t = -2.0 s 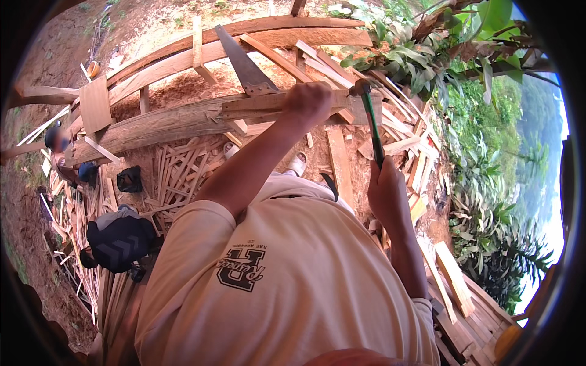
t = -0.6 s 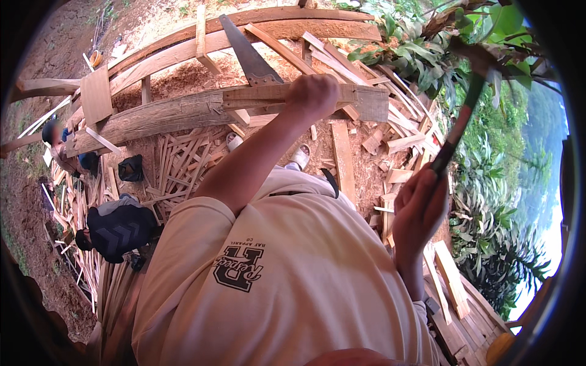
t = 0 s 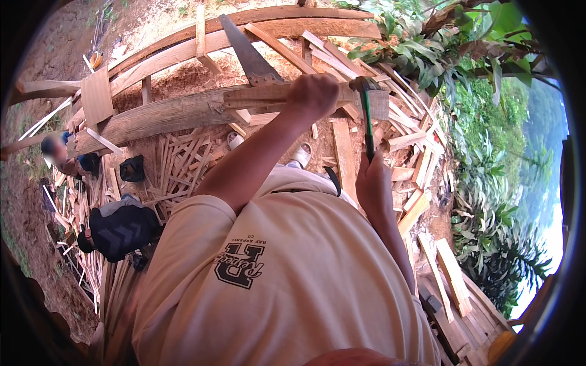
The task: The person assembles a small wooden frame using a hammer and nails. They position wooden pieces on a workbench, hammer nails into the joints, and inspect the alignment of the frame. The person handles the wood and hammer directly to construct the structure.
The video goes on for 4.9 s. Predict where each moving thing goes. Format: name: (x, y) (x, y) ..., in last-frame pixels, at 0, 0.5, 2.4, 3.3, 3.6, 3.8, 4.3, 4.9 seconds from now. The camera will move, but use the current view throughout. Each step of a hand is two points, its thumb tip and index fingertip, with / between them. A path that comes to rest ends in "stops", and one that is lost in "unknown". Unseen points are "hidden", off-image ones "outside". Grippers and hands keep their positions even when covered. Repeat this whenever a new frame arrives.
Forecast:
green-handled claw hammer: (367, 117) (364, 117) (389, 140) (303, 86) (306, 89) stops
small wooden frame: (288, 97) (287, 97) (275, 109) (183, 138) (158, 153) (152, 151) (116, 130) (129, 142)
left hand: (323, 94)/(320, 91) (327, 88)/(323, 89) (311, 117)/(304, 90) (114, 174)/(104, 158) (90, 192)/(86, 179) (84, 194)/(87, 179) (81, 142)/(85, 128) (124, 126)/(122, 127)
right hand: (364, 154)/(370, 164) (364, 155)/(368, 167) (380, 164)/(377, 174) (309, 108)/(315, 105) (305, 109)/(315, 101) (246, 114)/(244, 98) (116, 122)/(123, 123) (141, 140)/(138, 130)

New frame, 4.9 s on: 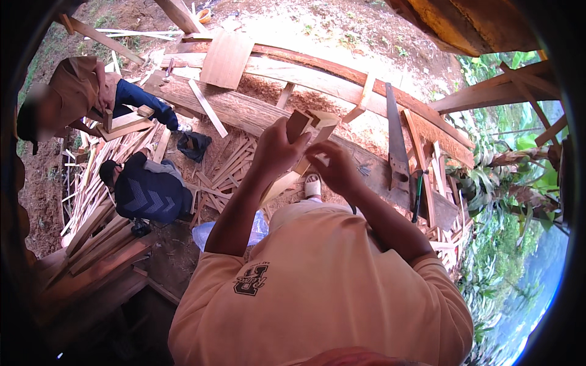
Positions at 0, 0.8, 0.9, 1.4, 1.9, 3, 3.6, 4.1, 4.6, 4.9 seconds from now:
green-handled claw hammer: (418, 194) (418, 194) (418, 194) (418, 194) (418, 194) (410, 190) (415, 211) (434, 209) (424, 201) (424, 200)
small wooden frame: (295, 151) (294, 155) (296, 155) (307, 159) (312, 157) (409, 223) (413, 232) (420, 226) (432, 209) (428, 208)
left hand: (307, 134)/(294, 129) (326, 154)/(319, 138) (328, 156)/(321, 139) (329, 159)/(321, 142) (337, 160)/(329, 144) (423, 220)/(418, 205) (426, 226)/(421, 215) (434, 223)/(430, 210) (446, 213)/(446, 197) (443, 210)/(440, 195)
right hand: (311, 159)/(312, 147) (321, 157)/(324, 134) (322, 159)/(325, 136) (369, 185)/(371, 181) (364, 177)/(365, 176) (397, 220)/(398, 218) (407, 238)/(408, 237) (430, 229)/(430, 228) (425, 223)/(425, 222) (427, 220)/(428, 220)

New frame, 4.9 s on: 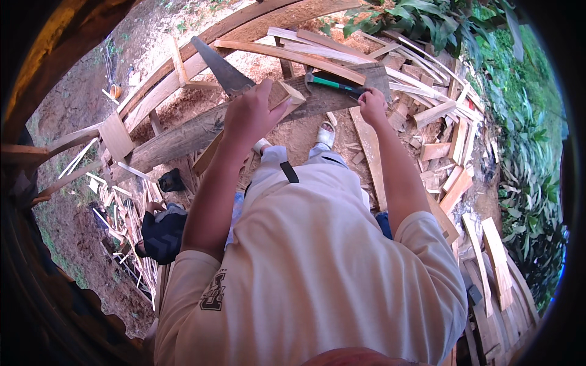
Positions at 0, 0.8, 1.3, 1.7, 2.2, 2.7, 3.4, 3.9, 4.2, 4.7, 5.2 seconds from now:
small wooden frame: (252, 124) (257, 122) (247, 134) (247, 134) (247, 133) (249, 133) (243, 136) stops
small metal nail: hidden (315, 79) (291, 95) (294, 90) hidden hidden (287, 89) (290, 88) (292, 97) (290, 90) (283, 94)
left hand: (288, 103)/(269, 91) (289, 103)/(271, 94) (299, 105)/(283, 96) (299, 105)/(284, 95) (299, 104)/(287, 93) (295, 111)/(282, 89) (288, 95)/(286, 87) (287, 95)/(283, 93) (286, 97)/(282, 96) (287, 94)/(288, 80) (284, 96)/(291, 81)
right hand: (360, 102)/(362, 101) (317, 82)/(315, 76) (299, 95)/(294, 87) (302, 87)/(297, 81) (300, 88)/(295, 83) (299, 94)/(291, 88) (295, 100)/(283, 100) (329, 92)/(324, 78) (298, 104)/(302, 97) (296, 101)/(299, 95) (284, 101)/(297, 95)

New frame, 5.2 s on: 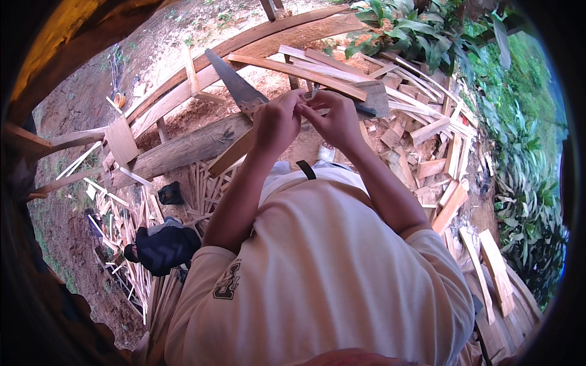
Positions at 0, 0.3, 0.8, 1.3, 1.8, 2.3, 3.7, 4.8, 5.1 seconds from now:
green-handled claw hammer: (353, 106) (353, 106) (353, 106) (340, 102) (343, 86) (336, 123) (338, 121) (344, 113) (337, 113)
small metal nail: (299, 103) (307, 100) (308, 100) (304, 100) (310, 96) (313, 95) (313, 94) (310, 92) hidden
left hand: (300, 105)/(306, 92) (306, 102)/(307, 92) (305, 101)/(305, 96) (302, 103)/(299, 100) (309, 98)/(305, 95) (312, 97)/(305, 96) (311, 94)/(306, 94) (311, 110)/(289, 99) (314, 111)/(290, 104)
right hand: (300, 109)/(310, 106) (304, 105)/(313, 104) (335, 100)/(340, 100) (357, 114)/(356, 108) (366, 113)/(367, 107) (372, 158)/(374, 140) (370, 163)/(373, 143) (380, 161)/(384, 140) (377, 162)/(381, 141)

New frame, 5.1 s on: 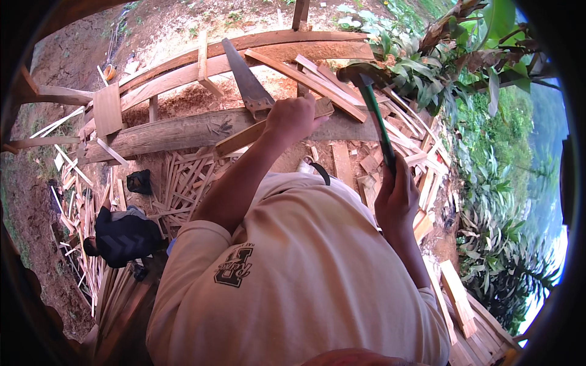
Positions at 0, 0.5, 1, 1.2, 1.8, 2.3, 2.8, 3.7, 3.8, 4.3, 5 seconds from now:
green-handled claw hammer: (376, 117) (402, 131) (365, 126) (431, 131) (380, 124) (445, 134) (436, 137) (318, 88) stops
left hand: (326, 119)/(304, 108) (326, 119)/(303, 108) (311, 119)/(307, 113) (308, 118)/(306, 114) (311, 120)/(307, 113) (312, 117)/(309, 115) (321, 121)/(312, 105) (316, 121)/(310, 104) (316, 122)/(310, 104) (308, 127)/(298, 112) (308, 126)/(305, 106)
right hand: (386, 170)/(393, 152) (392, 174)/(401, 157) (379, 172)/(385, 167) (404, 174)/(411, 166) (385, 171)/(393, 163) (403, 180)/(411, 173) (403, 171)/(408, 166) (304, 124)/(310, 113) stops

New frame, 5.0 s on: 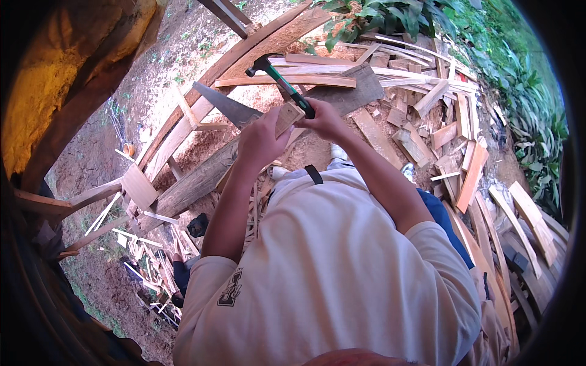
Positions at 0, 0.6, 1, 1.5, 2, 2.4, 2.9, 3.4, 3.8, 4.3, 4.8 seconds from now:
green-handled claw hammer: (286, 86) (286, 86) (286, 85) (286, 86) (289, 88) (316, 76) (378, 99) (339, 116) (344, 119) (347, 98) (442, 70)
small wooden frame: (264, 140) (264, 141) (263, 141) (263, 141) (260, 143) (263, 144) (269, 142) (272, 138) (275, 135) (269, 137) (267, 137)
left hand: (291, 128)/(280, 111) (291, 128)/(279, 111) (291, 128)/(279, 111) (291, 128)/(278, 110) (285, 130)/(272, 119) (287, 128)/(276, 124) (289, 126)/(285, 122) stops
right hand: (294, 124)/(295, 109) (294, 125)/(294, 110) (295, 125)/(295, 109) (295, 126)/(295, 110) (295, 126)/(296, 110) (332, 114)/(338, 106) (385, 160)/(387, 150) (374, 157)/(381, 154) (373, 153)/(382, 150) (368, 148)/(377, 146) (383, 137)/(392, 137)

